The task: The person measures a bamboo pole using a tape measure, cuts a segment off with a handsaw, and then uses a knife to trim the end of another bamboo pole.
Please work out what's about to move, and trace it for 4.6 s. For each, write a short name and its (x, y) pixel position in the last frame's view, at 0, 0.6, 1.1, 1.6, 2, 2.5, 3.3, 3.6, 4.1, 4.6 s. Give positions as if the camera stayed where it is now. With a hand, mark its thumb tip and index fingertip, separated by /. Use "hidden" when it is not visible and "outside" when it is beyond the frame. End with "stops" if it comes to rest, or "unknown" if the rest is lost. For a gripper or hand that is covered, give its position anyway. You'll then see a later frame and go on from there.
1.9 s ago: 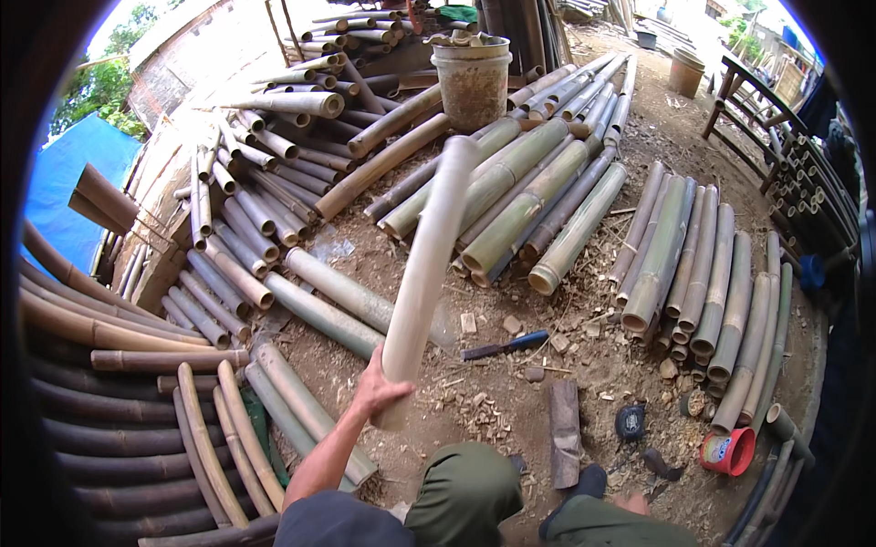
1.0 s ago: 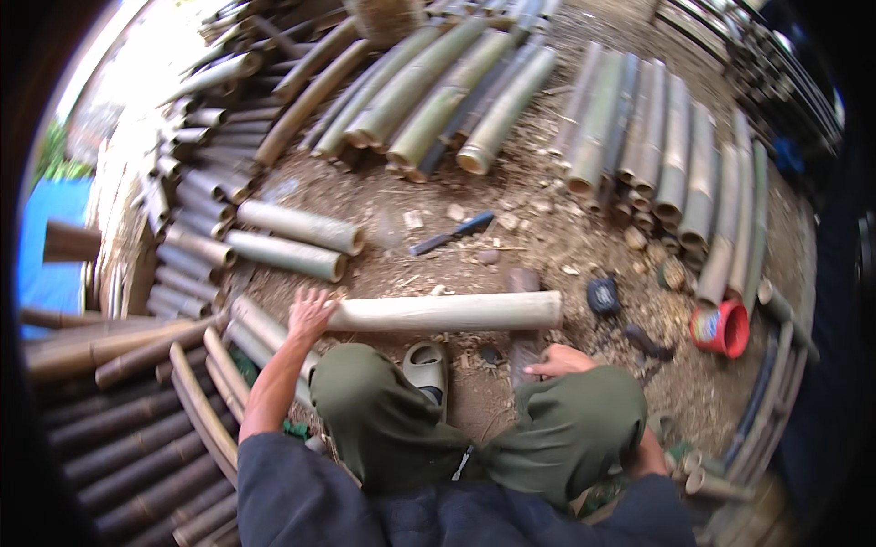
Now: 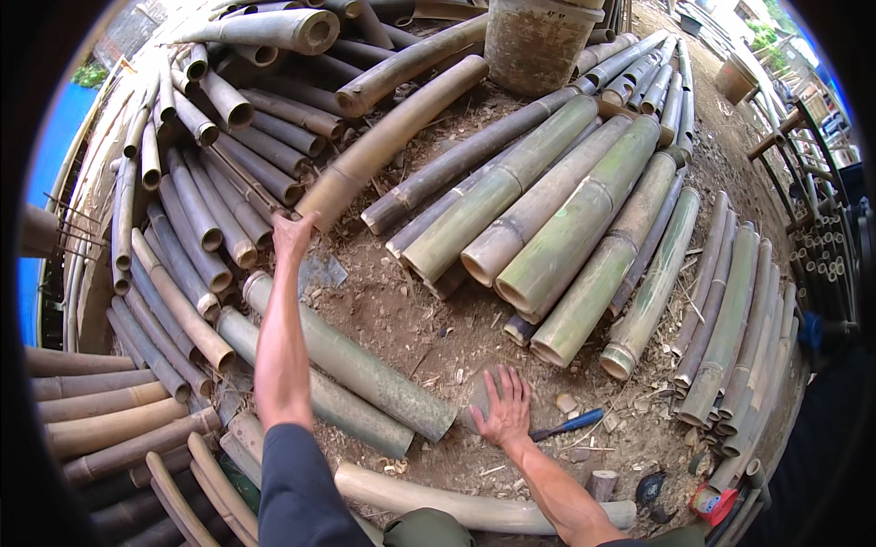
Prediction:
pale peeled bamboo pole: (479, 511) (479, 511) (479, 511) (521, 503) (521, 519) (504, 516) (480, 532) stops
yellow-tan bamboo pole with a node: (387, 134) (415, 217) (422, 363) (480, 356) (480, 356) (480, 356) (459, 339) (513, 454) (466, 522) (464, 517)
left hand: (313, 214)/(281, 211) (383, 302)/(380, 295) (500, 440)/(492, 431) (513, 530)/(536, 490) (520, 535)/(544, 498) (501, 528)/(534, 495) (484, 369)/(516, 333) (555, 487)/(581, 464) (298, 432)/(301, 417) (297, 422)/(300, 416)
right hand: (472, 409)/(488, 372) (470, 402)/(486, 366) (576, 472)/(569, 457) (606, 545)/(629, 530) outside outside (634, 542)/(664, 526) (586, 529)/(616, 475) outside/(595, 521) outside/(569, 529)

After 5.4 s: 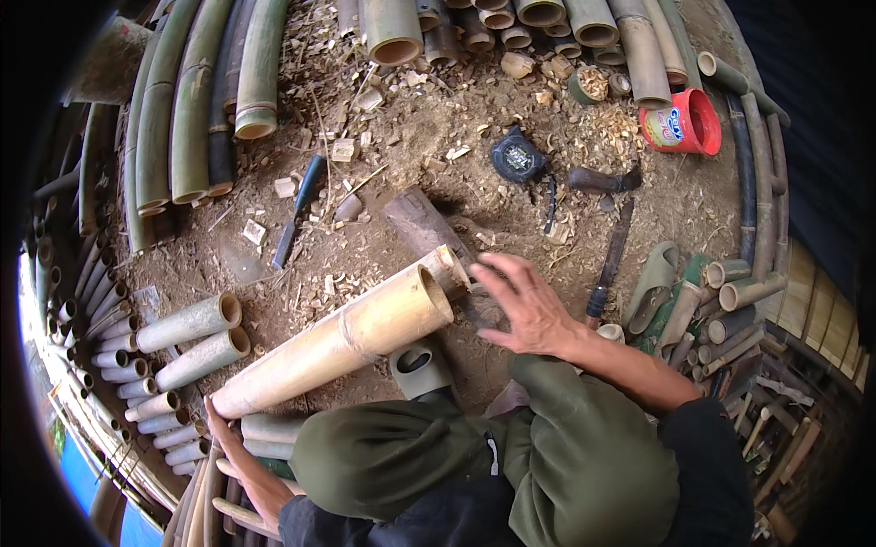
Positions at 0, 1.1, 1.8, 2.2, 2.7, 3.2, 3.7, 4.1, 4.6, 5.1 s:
pale peeled bamboo pole: (431, 271) (334, 342) (342, 255) stops
yellow-tan bamboo pole with a node: (333, 345) (301, 320) (301, 320) (301, 320) (301, 320) (301, 320) (313, 316) (283, 233) (352, 248) (315, 314)
dark wooden block: (431, 239) (431, 239) (431, 239) (431, 239) (431, 239) (431, 239) (431, 239) (438, 237) (420, 206) (419, 203)
black tape measure: (517, 157) (518, 170) (577, 299) (449, 275) (492, 197) (475, 203) (594, 309) stops
left hand: (208, 394)/(218, 401) (231, 420)/(239, 390) (383, 359)/(380, 346) (330, 345)/(331, 337) (234, 388)/(238, 389) (228, 393)/(231, 391) (311, 347)/(284, 298) (269, 338)/(233, 276) (320, 327)/(290, 258) (236, 366)/(221, 386)
right hand: (482, 330)/(478, 264) (507, 194)/(520, 144) (595, 284)/(565, 242) (457, 282)/(424, 244) (499, 206)/(470, 164) (479, 221)/(455, 174) (586, 319)/(577, 279) (463, 299)/(479, 254) (468, 246)/(487, 190) (420, 166)/(447, 112)

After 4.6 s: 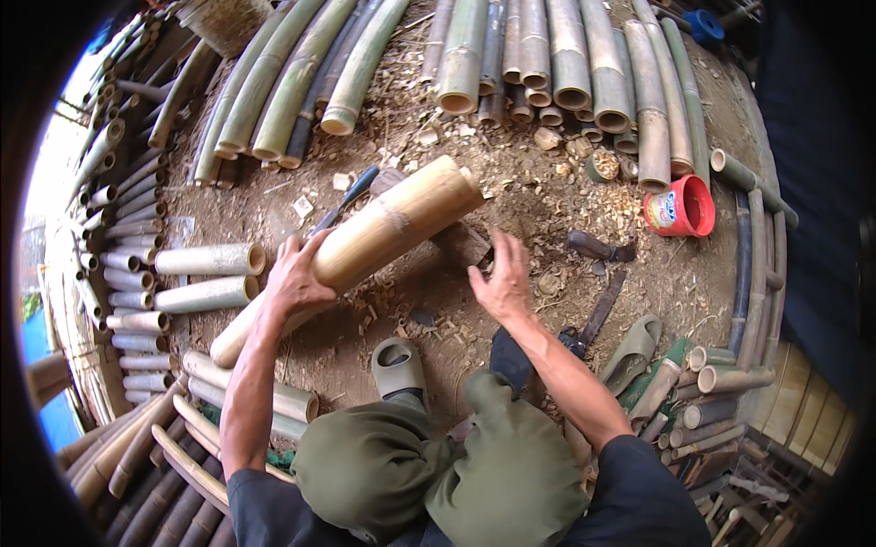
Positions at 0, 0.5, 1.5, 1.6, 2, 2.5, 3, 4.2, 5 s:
yellow-tan bamboo pole with a node: (376, 235) (326, 279) (303, 233) (293, 227) (311, 240) (315, 240) (312, 254) (231, 274) (222, 277)
handsaw with wood and black handle: hidden hidden (708, 456) (708, 456) (694, 453) (752, 426) (601, 320) (605, 255) (607, 270)
left hand: (326, 295)/(325, 230) (237, 310)/(213, 325) (226, 312)/(223, 307) (220, 313)/(217, 308) (209, 331)/(208, 327) (214, 333)/(213, 331) (215, 361)/(213, 360) (223, 283)/(225, 250) (451, 288)/(468, 276)
right hand: (467, 269)/(493, 227) (446, 188)/(477, 157) (651, 438)/(674, 433) (667, 464)/(687, 458) (666, 470)/(691, 460) (718, 449)/(727, 449) (595, 428)/(608, 385) (642, 351)/(643, 342) (636, 363)/(634, 344)

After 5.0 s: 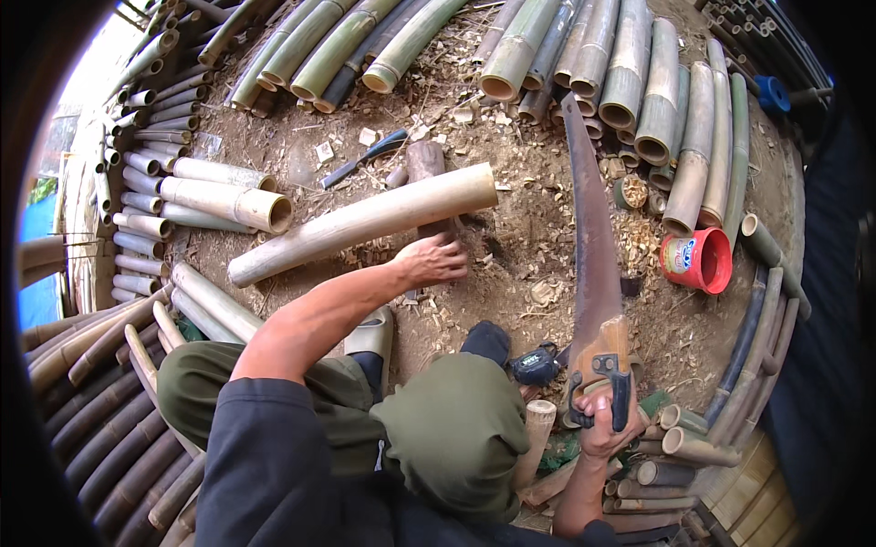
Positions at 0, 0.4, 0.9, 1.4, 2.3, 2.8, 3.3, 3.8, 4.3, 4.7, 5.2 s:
pale peeled bamboo pole: (363, 220) (363, 220) (364, 232) (369, 237) (372, 232) (376, 234) (375, 232) (376, 229) stops
handsaw with wood and black handle: (598, 287) (604, 296) (539, 274) (489, 265) (479, 234) (478, 222) (474, 206) (474, 201) (472, 204) (477, 232) (468, 194)
left hand: (444, 268)/(464, 261) (458, 244)/(475, 206) (455, 235)/(449, 191) (472, 207)/(447, 205) (476, 204)/(445, 202) (472, 204)/(445, 202) (455, 233)/(449, 195) (457, 234)/(449, 199) (454, 226)/(447, 194) stops
right hand: (606, 396)/(609, 376) (591, 409)/(617, 373) (544, 383)/(573, 340) (502, 389)/(528, 344) (490, 352)/(516, 310) (492, 345)/(515, 307) (492, 330)/(515, 289) (489, 325)/(513, 283) (489, 323)/(513, 282) (492, 354)/(517, 311) (487, 314)/(511, 270)

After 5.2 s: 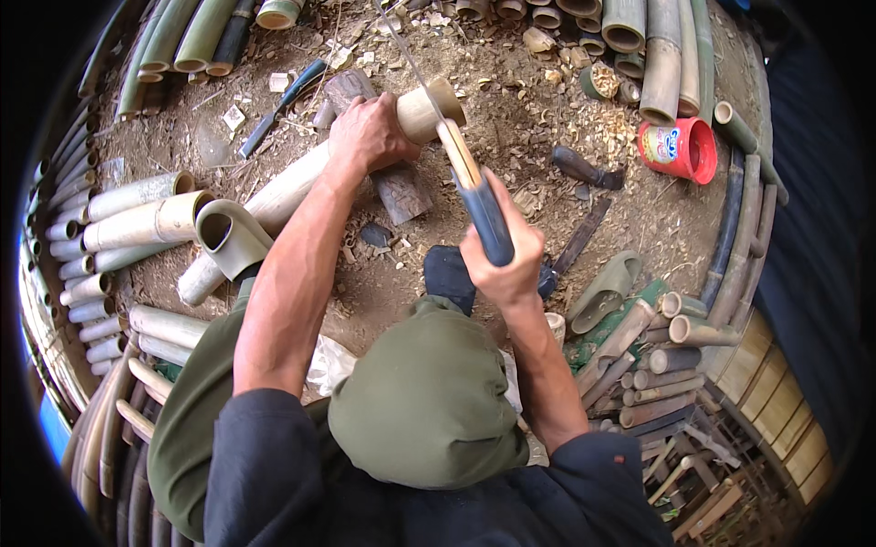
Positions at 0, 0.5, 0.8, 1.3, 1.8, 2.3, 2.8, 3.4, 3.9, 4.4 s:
handsaw with wood and black handle: (439, 115) (446, 127) (492, 227) (472, 185) (457, 150) (440, 109) (436, 101) (453, 150) (487, 229) (510, 281)
right hand: (480, 248)/(498, 192) (485, 259)/(505, 202) (520, 323)/(533, 276) (504, 295)/(522, 245) (496, 270)/(514, 223) (487, 241)/(501, 188) (479, 236)/(497, 179) (495, 270)/(511, 217) (514, 318)/(530, 266) (532, 362)/(544, 313)

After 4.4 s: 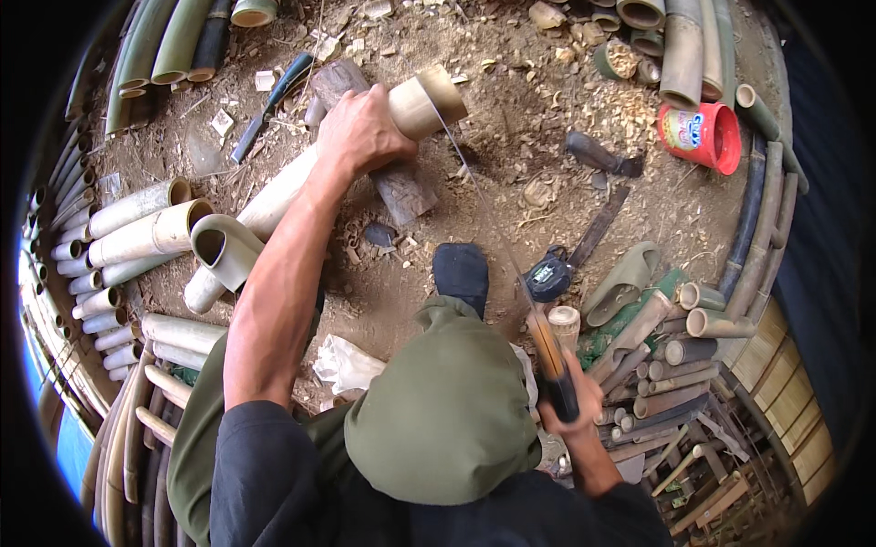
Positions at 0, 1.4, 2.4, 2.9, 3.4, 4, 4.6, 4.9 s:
pale peeled bamboo pole: (312, 178) (332, 178) (333, 170) (342, 163) (338, 165) (335, 167) (336, 168) (346, 164)
handsaw with wood and black handle: (526, 290) (433, 117) (461, 175) (438, 124) (447, 151) (506, 251) (433, 118) (460, 156)
left hand: (406, 148)/(384, 112) (387, 143)/(364, 116) (457, 122)/(448, 120) (462, 121)/(456, 120) (463, 119)/(461, 117) (464, 125)/(453, 123) (462, 118)/(460, 114) (464, 119)/(459, 117)
right hand: (545, 375)/(561, 326) (476, 231)/(493, 163) (511, 308)/(528, 245) (481, 254)/(497, 187) (490, 283)/(508, 220) (539, 356)/(558, 305) (482, 252)/(501, 184) (500, 272)/(516, 209)

